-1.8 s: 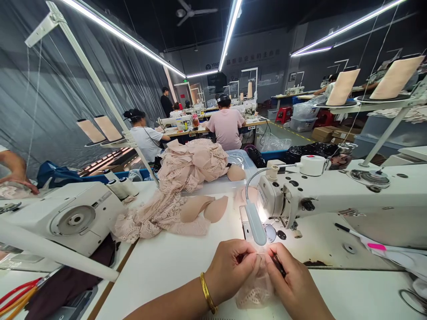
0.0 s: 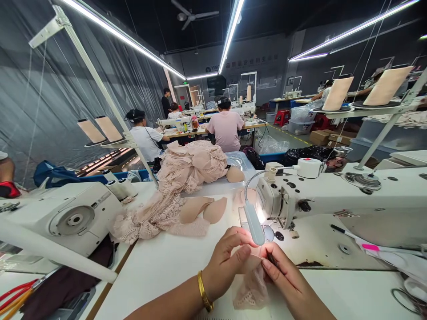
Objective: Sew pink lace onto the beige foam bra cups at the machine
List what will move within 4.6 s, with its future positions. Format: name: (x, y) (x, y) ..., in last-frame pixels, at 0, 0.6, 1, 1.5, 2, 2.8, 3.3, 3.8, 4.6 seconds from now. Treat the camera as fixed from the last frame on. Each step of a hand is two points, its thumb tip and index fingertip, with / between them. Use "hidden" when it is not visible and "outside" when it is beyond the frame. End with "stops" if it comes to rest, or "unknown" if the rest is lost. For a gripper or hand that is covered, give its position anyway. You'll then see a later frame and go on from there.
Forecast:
beige foam bra cup with pink lace: (252, 279) (257, 276) (254, 284) (252, 279) (248, 281) (251, 292) stops
black thread snips: (274, 261) (283, 258) (275, 269) (271, 261) (268, 266) (272, 269) (271, 274) stops
left hand: (253, 249)/(258, 252) (253, 260)/(251, 251) (259, 266)/(249, 266) (259, 260)/(250, 259) (254, 264)/(252, 264) (257, 271)/(255, 267) stops
right hand: (265, 256)/(263, 270) (270, 249)/(266, 252) (260, 258)/(264, 272) (265, 256)/(264, 260) (259, 262)/(266, 274) (260, 262)/(267, 277) (259, 267)/(269, 282) stops

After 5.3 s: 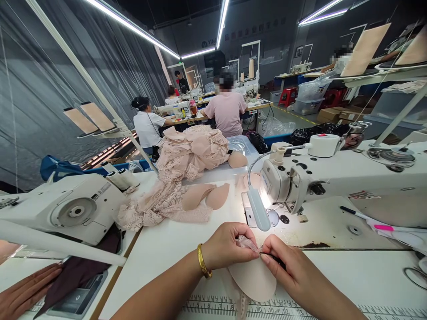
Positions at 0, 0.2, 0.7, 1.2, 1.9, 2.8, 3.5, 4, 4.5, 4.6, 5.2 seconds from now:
beige foam bra cup with pink lace: (253, 276) (252, 276) (253, 276) (253, 275) (258, 264) (257, 255) (254, 305) (264, 317) (263, 296) (260, 292) (259, 287)
black thread snips: (276, 259) (276, 260) (277, 260) (278, 254) (280, 248) (282, 223) (327, 214) stops
left hand: (258, 257)/(256, 251) (259, 258)/(256, 252) (260, 258)/(256, 252) (258, 255)/(255, 248) (257, 240)/(251, 241) (239, 234)/(238, 218) (248, 277)/(251, 270) outside/(255, 294) (252, 290)/(254, 257) (243, 270)/(255, 251) (246, 281)/(259, 259)
right hand: (262, 252)/(272, 265) (262, 252)/(273, 265) (262, 252)/(273, 265) (263, 250)/(270, 259) (266, 242)/(274, 258) (272, 237)/(279, 252) (265, 292)/(257, 280) (287, 283)/(275, 281) (304, 281)/(258, 265) (276, 304)/(256, 267) (277, 280)/(262, 258)

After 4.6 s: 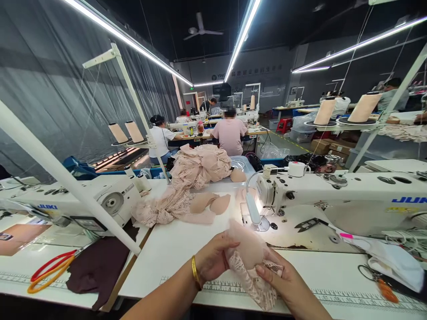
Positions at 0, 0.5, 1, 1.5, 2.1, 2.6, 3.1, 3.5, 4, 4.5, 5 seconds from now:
beige foam bra cup with pink lace: (252, 260) (251, 260) (251, 263) (245, 243) (266, 233) (267, 234) (265, 234) (264, 234) (267, 233) stops
left hand: (242, 243)/(250, 238) (243, 249)/(252, 243) (235, 236)/(247, 239) (245, 250)/(252, 245) (243, 232)/(251, 231) (250, 235)/(252, 234) (248, 229)/(251, 230) (250, 230)/(252, 229) (249, 231)/(255, 230) (248, 232)/(251, 230) (251, 231)/(249, 230)
right hand: (261, 261)/(250, 249) (264, 254)/(254, 246) (264, 255)/(263, 260) (261, 257)/(263, 264) (283, 226)/(269, 226) (283, 231)/(267, 225) (281, 234)/(264, 226) (282, 233)/(264, 225) (278, 226)/(271, 224) (279, 225)/(271, 221) (279, 226)/(274, 228)

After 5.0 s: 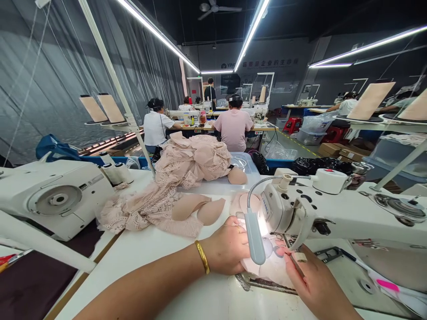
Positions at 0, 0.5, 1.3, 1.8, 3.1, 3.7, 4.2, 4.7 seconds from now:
beige foam bra cup with pink lace: (269, 262) (265, 262) (261, 262) (255, 250) (246, 252) (254, 256) (255, 257) (239, 247)
left hand: (246, 257)/(245, 256) (253, 278)/(244, 275) (251, 253)/(245, 258) (240, 214)/(245, 215) (222, 265)/(232, 268) (255, 252)/(250, 256) (253, 246)/(249, 245) (256, 281)/(255, 257)
right hand: (287, 258)/(279, 258) (279, 278)/(266, 280) (275, 262)/(264, 254) (276, 262)/(266, 253) (276, 258)/(268, 258) (276, 257)/(267, 255) (275, 259)/(267, 255) (279, 261)/(270, 254)

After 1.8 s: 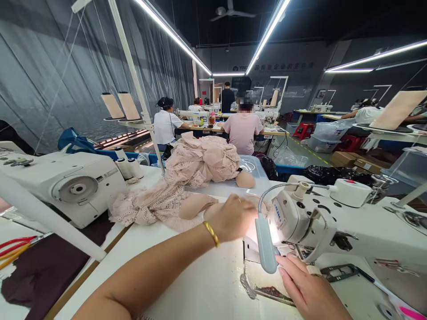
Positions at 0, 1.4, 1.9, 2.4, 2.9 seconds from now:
beige foam bra cup with pink lace: (262, 256) (253, 257) (261, 262) (262, 263) (244, 251)
left hand: (248, 217)/(253, 219) (229, 268)/(240, 272) (262, 258)/(257, 262) (261, 251)/(256, 250) (261, 288)/(260, 263)

